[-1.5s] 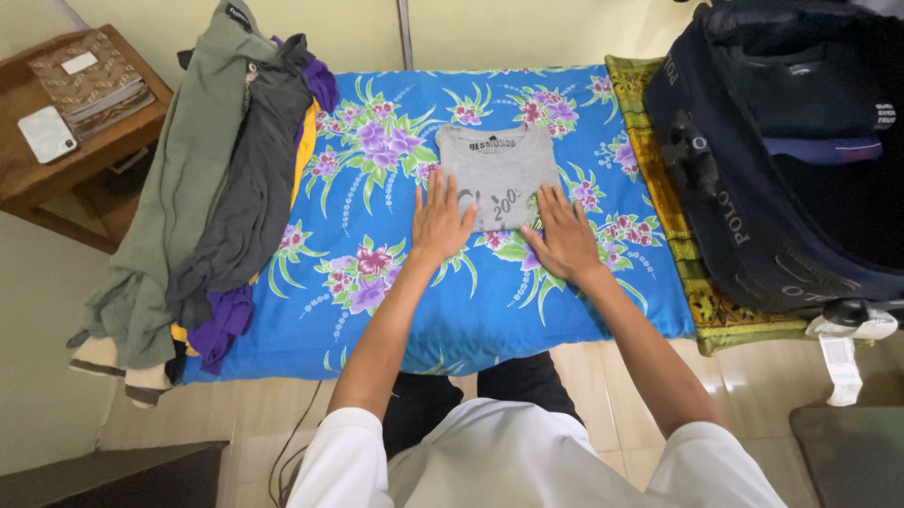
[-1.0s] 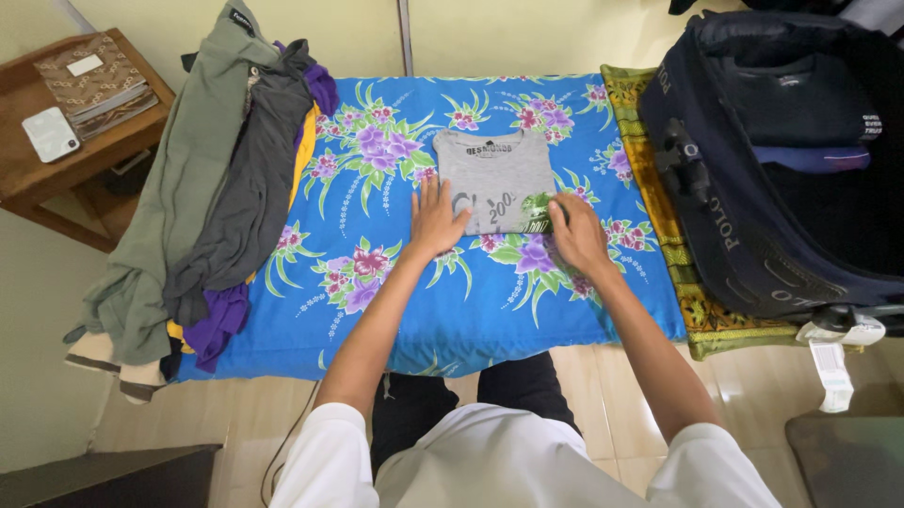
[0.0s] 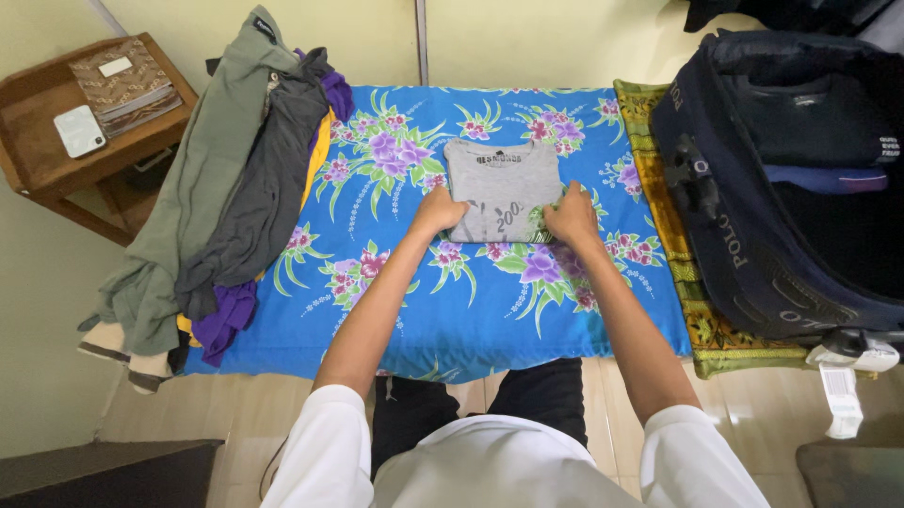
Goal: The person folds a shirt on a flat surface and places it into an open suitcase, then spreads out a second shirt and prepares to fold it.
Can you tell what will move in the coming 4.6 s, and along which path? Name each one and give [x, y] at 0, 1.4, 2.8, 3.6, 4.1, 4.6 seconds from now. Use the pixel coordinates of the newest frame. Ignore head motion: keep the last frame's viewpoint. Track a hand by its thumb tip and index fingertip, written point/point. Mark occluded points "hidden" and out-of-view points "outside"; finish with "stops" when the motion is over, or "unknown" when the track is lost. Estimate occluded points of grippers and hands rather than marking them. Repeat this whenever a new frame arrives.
light gray printed T-shirt: [504, 192] [503, 182] [510, 198] [525, 222] [524, 233] [535, 234]
left hand: [466, 207]/[456, 203] [461, 190]/[459, 160] [465, 221]/[465, 175] [474, 248]/[478, 192] [468, 255]/[476, 201] [475, 254]/[486, 204]
right hand: [546, 209]/[573, 188] [546, 193]/[545, 165] [556, 224]/[556, 180] [573, 253]/[576, 201] [572, 263]/[574, 210] [588, 262]/[589, 207]

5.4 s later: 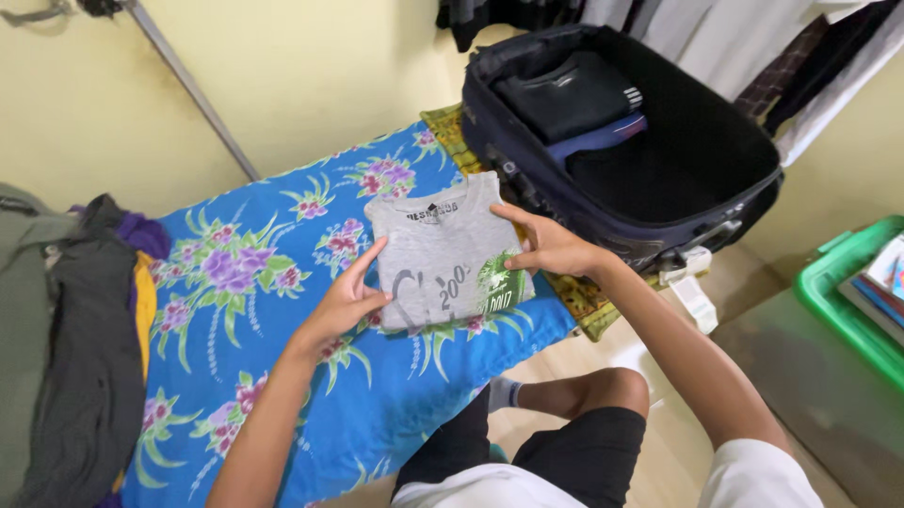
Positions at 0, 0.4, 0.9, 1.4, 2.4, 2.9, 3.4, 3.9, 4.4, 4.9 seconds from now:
light gray printed T-shirt: [445, 255] [483, 224] [556, 196] [609, 165] [651, 149] [631, 172] [633, 181] [625, 183] [622, 181] [621, 193]
left hand: [390, 299]/[383, 239] [418, 269]/[412, 202] [493, 231]/[486, 167] [555, 204]/[549, 143] [610, 179]/[605, 140] [594, 214]/[593, 178] [593, 227]/[574, 227] [596, 229]/[591, 222] [599, 239]/[607, 229] [573, 202]/[565, 193]
right hand: [505, 266]/[488, 205] [550, 236]/[534, 172] [624, 204]/[603, 154] [671, 167]/[651, 126] [698, 135]/[686, 104] [698, 171]/[669, 161] [682, 175]/[667, 173] [690, 184]/[676, 182] [684, 207]/[675, 205] [632, 184]/[619, 160]

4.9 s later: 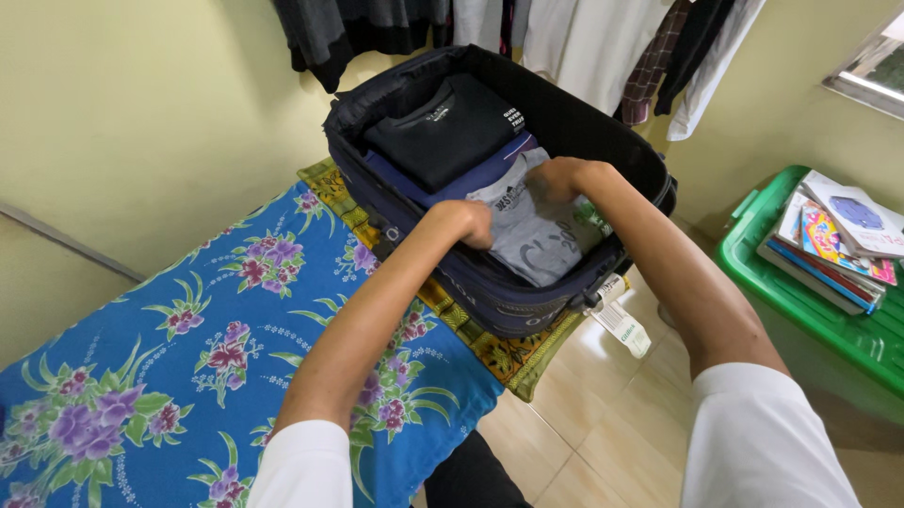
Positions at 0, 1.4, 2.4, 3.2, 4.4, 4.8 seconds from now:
light gray printed T-shirt: [534, 222] [529, 244] stops
left hand: [486, 242]/[478, 230] [471, 223]/[456, 221] [351, 359]/[343, 354] [331, 397]/[318, 392] [272, 497]/[266, 485] outside/[250, 502]
right hand: [545, 207]/[527, 182] [492, 223]/[516, 219] [418, 327]/[431, 318] [381, 364]/[386, 356] [355, 416]/[349, 404] [321, 435]/[311, 429]

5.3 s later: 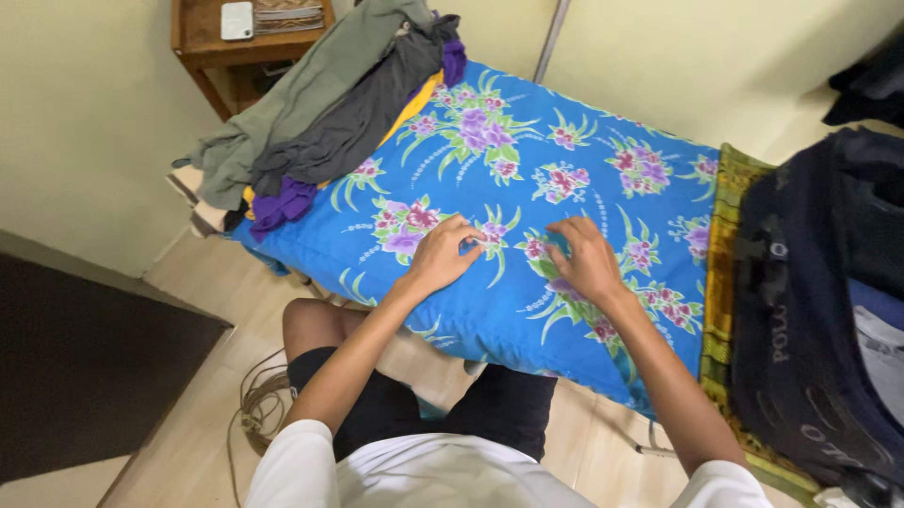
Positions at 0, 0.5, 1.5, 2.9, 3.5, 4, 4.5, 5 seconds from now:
dark gray T-shirt: [360, 113] [360, 113] [383, 105] [427, 135] [524, 164] [552, 209] [556, 228] [552, 236]
left hand: [481, 249]/[480, 239] [430, 230]/[429, 217] [375, 164]/[340, 116] [381, 165]/[381, 145] [434, 177]/[452, 152] [446, 188]/[467, 175] [442, 207]/[458, 200] [434, 227]/[453, 206]
right hand: [551, 249]/[551, 229] [509, 219]/[507, 195] [434, 90]/[418, 62] [493, 90]/[489, 84] [611, 142]/[609, 131] [657, 272]/[665, 245] [668, 326]/[663, 313] [661, 308]/[695, 270]

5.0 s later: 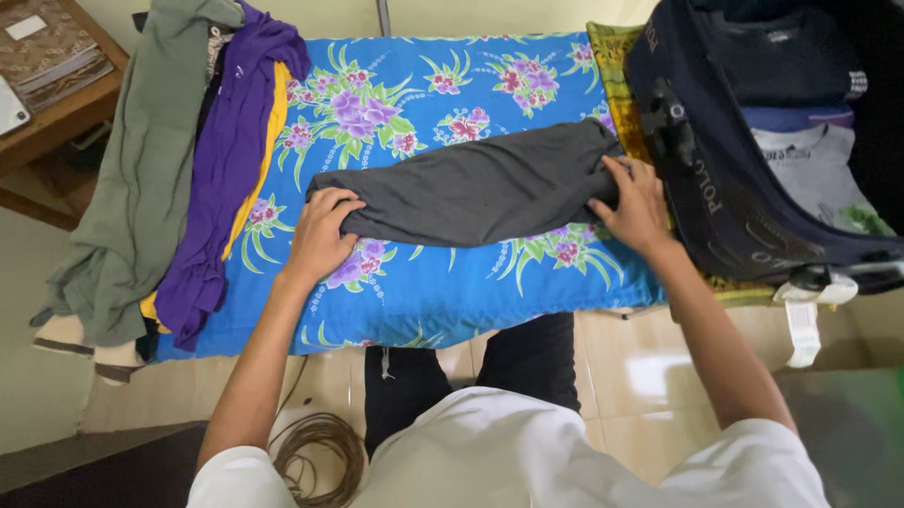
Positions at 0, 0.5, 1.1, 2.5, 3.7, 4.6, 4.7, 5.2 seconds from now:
dark gray T-shirt: [469, 190] [471, 191] [477, 203] [442, 103] [435, 105] [436, 109] stops
left hand: [353, 238]/[360, 209] [360, 236]/[360, 212] [352, 226]/[344, 224] [351, 65]/[339, 33] [349, 211]/[352, 196] [503, 153]/[505, 137] [503, 155]/[503, 135] [505, 155]/[504, 150]
right hand: [593, 206]/[606, 159] [576, 210]/[560, 192] [576, 213]/[573, 216] [516, 39]/[521, 18] [544, 144]/[576, 113] [574, 123]/[578, 136] [573, 125]/[577, 120] [549, 139]/[567, 148]

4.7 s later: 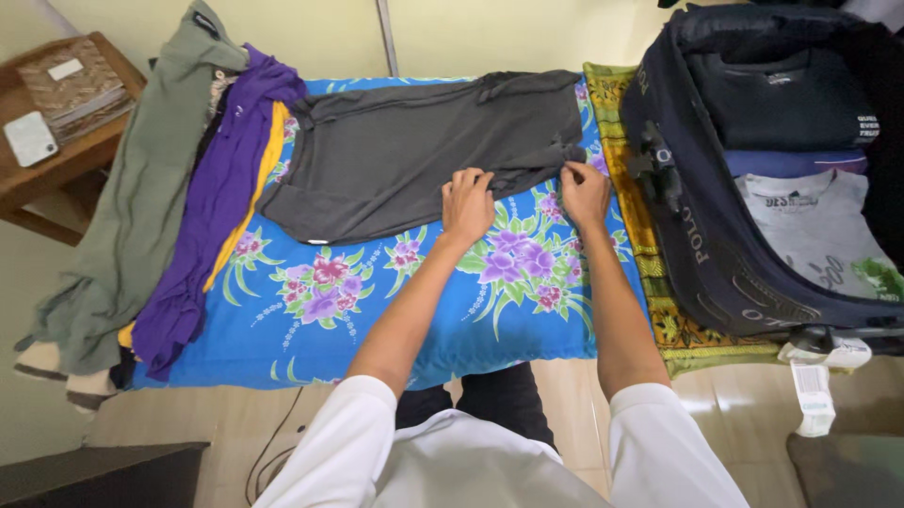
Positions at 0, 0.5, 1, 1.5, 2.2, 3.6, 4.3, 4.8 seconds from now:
dark gray T-shirt: [427, 151] [424, 156] [427, 174] [440, 175] [434, 194] [440, 212] [431, 199] [442, 203]
left hand: [490, 197]/[490, 177] [491, 198]/[490, 193] [547, 246]/[546, 239] [337, 209]/[330, 197] [288, 259]/[287, 253] [263, 308]/[267, 298] [343, 200]/[332, 184] [360, 138]/[338, 112]
right hand: [563, 167]/[568, 162] [540, 181]/[559, 189] [544, 190]/[549, 193] [583, 213]/[581, 206] [650, 257]/[671, 250] [636, 264]/[636, 261] [484, 151]/[492, 140] [479, 146]/[489, 126]

